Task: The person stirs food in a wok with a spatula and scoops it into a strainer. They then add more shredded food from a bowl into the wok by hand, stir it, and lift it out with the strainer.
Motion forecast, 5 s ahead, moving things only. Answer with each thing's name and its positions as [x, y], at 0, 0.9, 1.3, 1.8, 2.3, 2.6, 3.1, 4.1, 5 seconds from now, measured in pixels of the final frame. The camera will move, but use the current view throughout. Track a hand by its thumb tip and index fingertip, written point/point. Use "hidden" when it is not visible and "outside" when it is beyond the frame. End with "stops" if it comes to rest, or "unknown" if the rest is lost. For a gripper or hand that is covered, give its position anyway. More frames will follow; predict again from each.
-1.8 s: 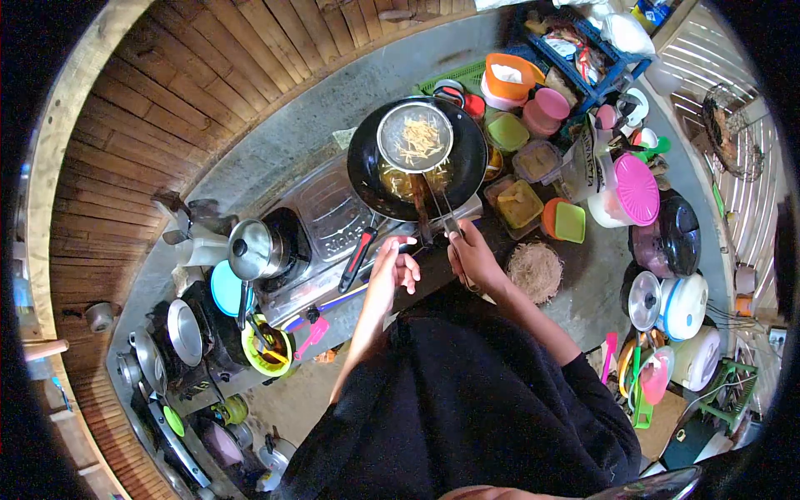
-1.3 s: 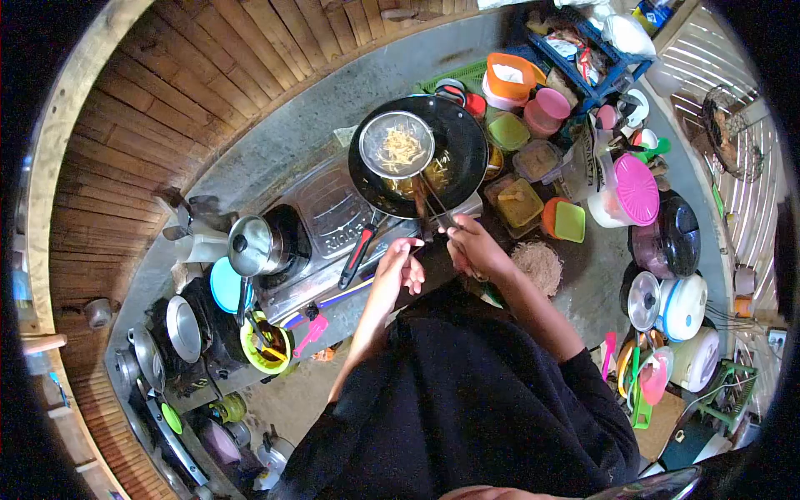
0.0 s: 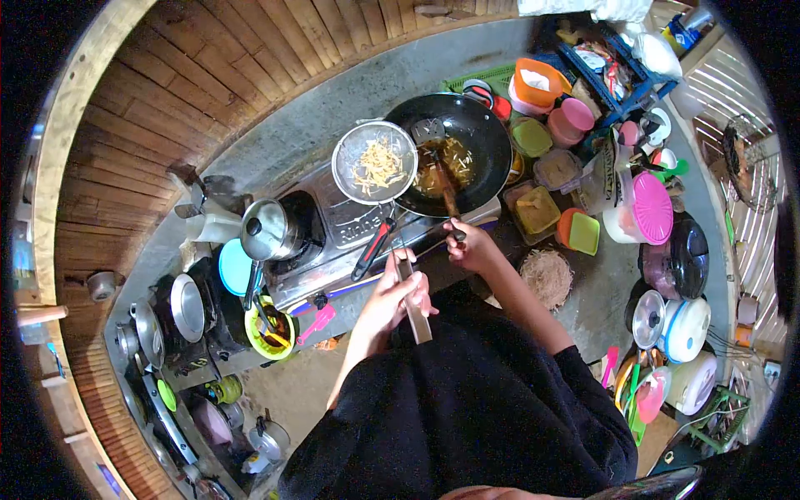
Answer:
metal mesh strainer: [375, 166] [398, 141] [408, 130] [380, 119] [380, 104] [378, 103] [369, 101] [397, 122] [399, 126]
metal spatula with wooden handle: [446, 185] [471, 179] [474, 159] [486, 149] [507, 156] [498, 168] [485, 164] [476, 174] [492, 167]
left hand: [419, 271]/[413, 256] [420, 271]/[426, 268] [405, 249]/[416, 253] [410, 263]/[396, 246] [409, 274]/[391, 244] [411, 270]/[392, 241] [405, 269]/[386, 239] [418, 252]/[402, 234] [416, 255]/[404, 236]
right hand: [454, 215]/[445, 224] [493, 200]/[495, 212] [489, 161]/[498, 160] [514, 159]/[519, 154] [522, 174]/[530, 165] [520, 181]/[526, 172] [506, 183]/[511, 169] [497, 180]/[501, 175] [522, 176]/[526, 171]

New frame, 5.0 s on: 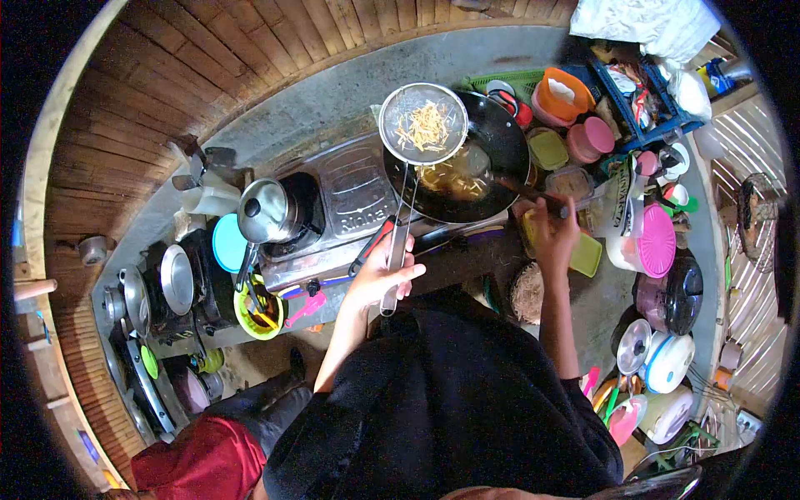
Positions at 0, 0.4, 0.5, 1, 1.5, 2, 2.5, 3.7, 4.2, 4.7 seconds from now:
metal mesh strainer: [422, 127] [422, 123] [418, 122] [419, 122] [417, 126] [409, 126] [409, 131] [401, 133] stops
metal spatula with wooden handle: [512, 185] [498, 197] [511, 202] [515, 198] [483, 189] [520, 185] [500, 198] [499, 154] [532, 171] [490, 182]
left hand: [422, 267]/[411, 244] [416, 261]/[405, 239] [414, 259]/[402, 238] [407, 260]/[398, 237] [405, 265]/[395, 244] [403, 265]/[394, 244] [407, 273]/[396, 249] [409, 275]/[399, 252] [405, 273]/[394, 251] [403, 277]/[391, 255]
right hand: [540, 199]/[546, 194] [533, 209]/[538, 201] [546, 214]/[551, 206] [547, 209]/[555, 203] [517, 198]/[520, 196] [540, 210]/[550, 198] [540, 199]/[543, 195] [531, 166]/[533, 158] [567, 187]/[570, 179] [537, 183]/[539, 178]

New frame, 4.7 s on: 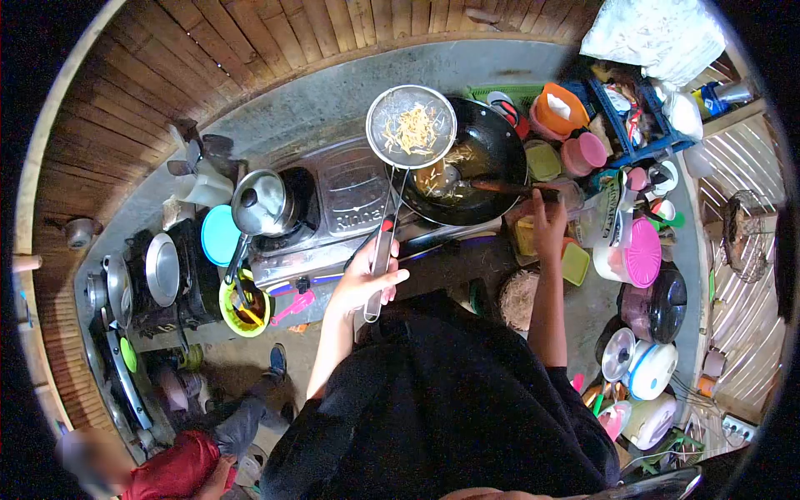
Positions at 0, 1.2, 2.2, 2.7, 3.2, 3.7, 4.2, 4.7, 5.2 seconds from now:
metal mesh strainer: [411, 131] [419, 139] [415, 130] [409, 127] [415, 127] [420, 149] [433, 141] [447, 144] [446, 147]
metal spatula with wooden handle: [491, 186] [519, 198] [529, 189] [509, 174] [530, 201] [503, 201] [514, 204] [520, 212] [504, 218]
left hand: [408, 272]/[396, 250] [411, 277]/[403, 255] [410, 267]/[402, 243] [407, 266]/[399, 244] [408, 266]/[400, 243] [395, 230]/[402, 237] [401, 224]/[411, 231] [418, 233]/[425, 239] [415, 234]/[424, 239]
right hand: [537, 190]/[539, 186] [555, 193]/[555, 192] [557, 195]/[560, 190] [540, 189]/[543, 179] [564, 206]/[568, 199] [538, 207]/[541, 202] [531, 233]/[539, 219] [537, 242]/[549, 230] [520, 254]/[531, 241]

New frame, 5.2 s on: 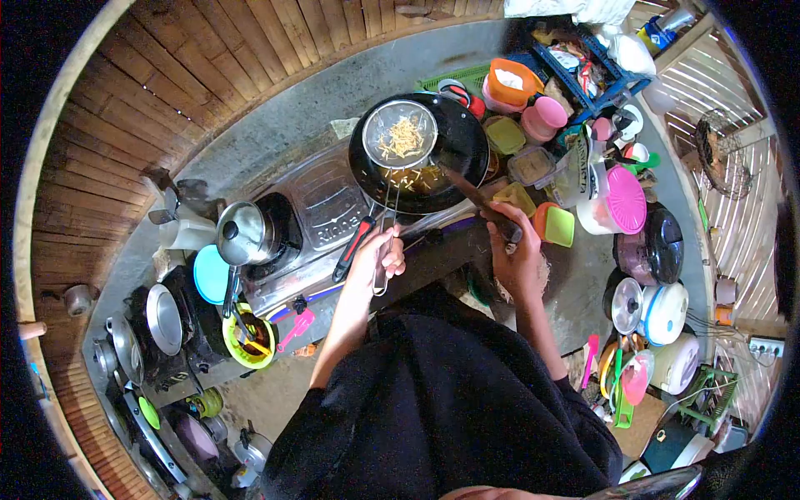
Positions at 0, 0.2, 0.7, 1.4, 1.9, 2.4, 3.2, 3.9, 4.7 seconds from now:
metal mesh strainer: [399, 137] [396, 136] [399, 143] [382, 175] [375, 175] [378, 171] [369, 157] [420, 122] [405, 144]
metal spatula with wooden handle: [464, 186] [460, 200] [464, 216] [456, 213] [435, 205] [436, 202] [431, 189] stops
left hand: [388, 226]/[397, 229] [388, 219]/[396, 222] [384, 222]/[391, 226] [369, 242]/[379, 249] [362, 242]/[376, 252] [367, 242]/[382, 252] [409, 242]/[410, 249] [384, 243]/[403, 239] [361, 240]/[380, 236]
right hand: [491, 219]/[498, 203] [485, 235]/[491, 217] [483, 263]/[492, 247] [475, 241]/[485, 231] [459, 241]/[468, 231] [460, 236]/[468, 228] [400, 277]/[393, 279] [442, 241]/[440, 227] [442, 237]/[436, 232]

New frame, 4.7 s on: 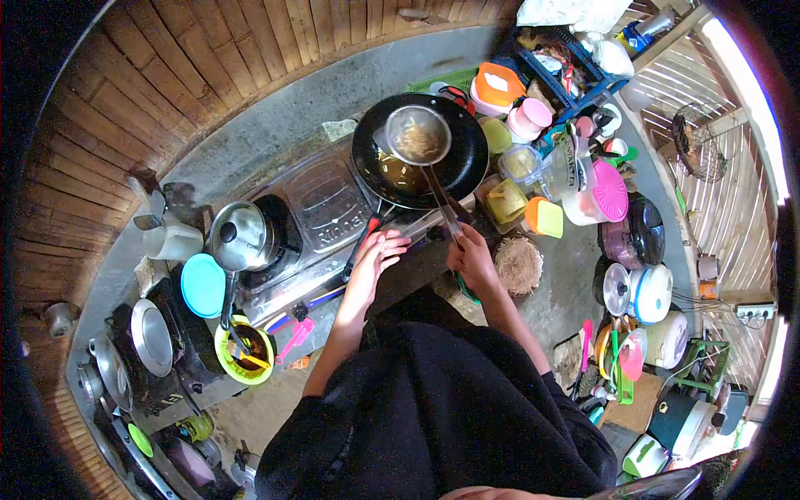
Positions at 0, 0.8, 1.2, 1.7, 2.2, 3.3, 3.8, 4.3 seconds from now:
metal mesh strainer: [419, 139] [432, 136] [429, 139] [409, 147] [421, 143] [414, 144] [439, 147] [447, 126]
left hand: [381, 234]/[397, 230] [371, 231]/[389, 227] [368, 228]/[387, 225] [367, 228]/[385, 225] [368, 228]/[386, 226] [365, 238]/[382, 234] [365, 249]/[382, 244] [386, 257]/[401, 250]
right hand: [457, 228]/[451, 224] [445, 222]/[440, 230] [441, 222]/[439, 229] [440, 223]/[438, 230] [438, 225]/[435, 232] [441, 233]/[440, 241] [450, 232]/[450, 240] [472, 239]/[471, 247]

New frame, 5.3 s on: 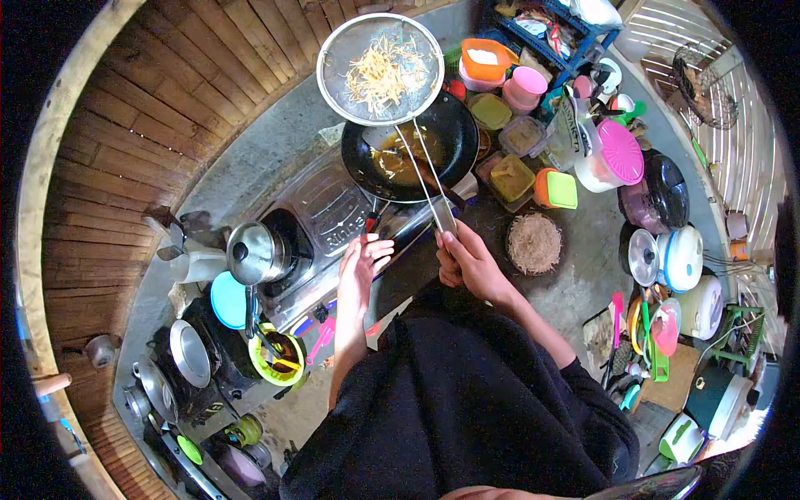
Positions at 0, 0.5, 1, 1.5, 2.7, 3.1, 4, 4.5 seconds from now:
metal mesh strainer: [381, 75] [362, 63] [369, 65] [373, 56] [369, 57] [382, 109] [383, 29] [392, 56]
left hand: [355, 240]/[375, 232] [341, 237]/[359, 228] [340, 241]/[358, 232] [344, 236]/[363, 229] [343, 235]/[363, 227] [338, 240]/[357, 231] [332, 244]/[350, 235] [330, 245]/[348, 235]
right hand: [445, 230]/[442, 241] [428, 229]/[423, 239] [430, 221]/[426, 231] [435, 214]/[431, 224] [432, 210]/[428, 220] [432, 217]/[429, 225] [435, 179]/[431, 190] [441, 180]/[438, 191]

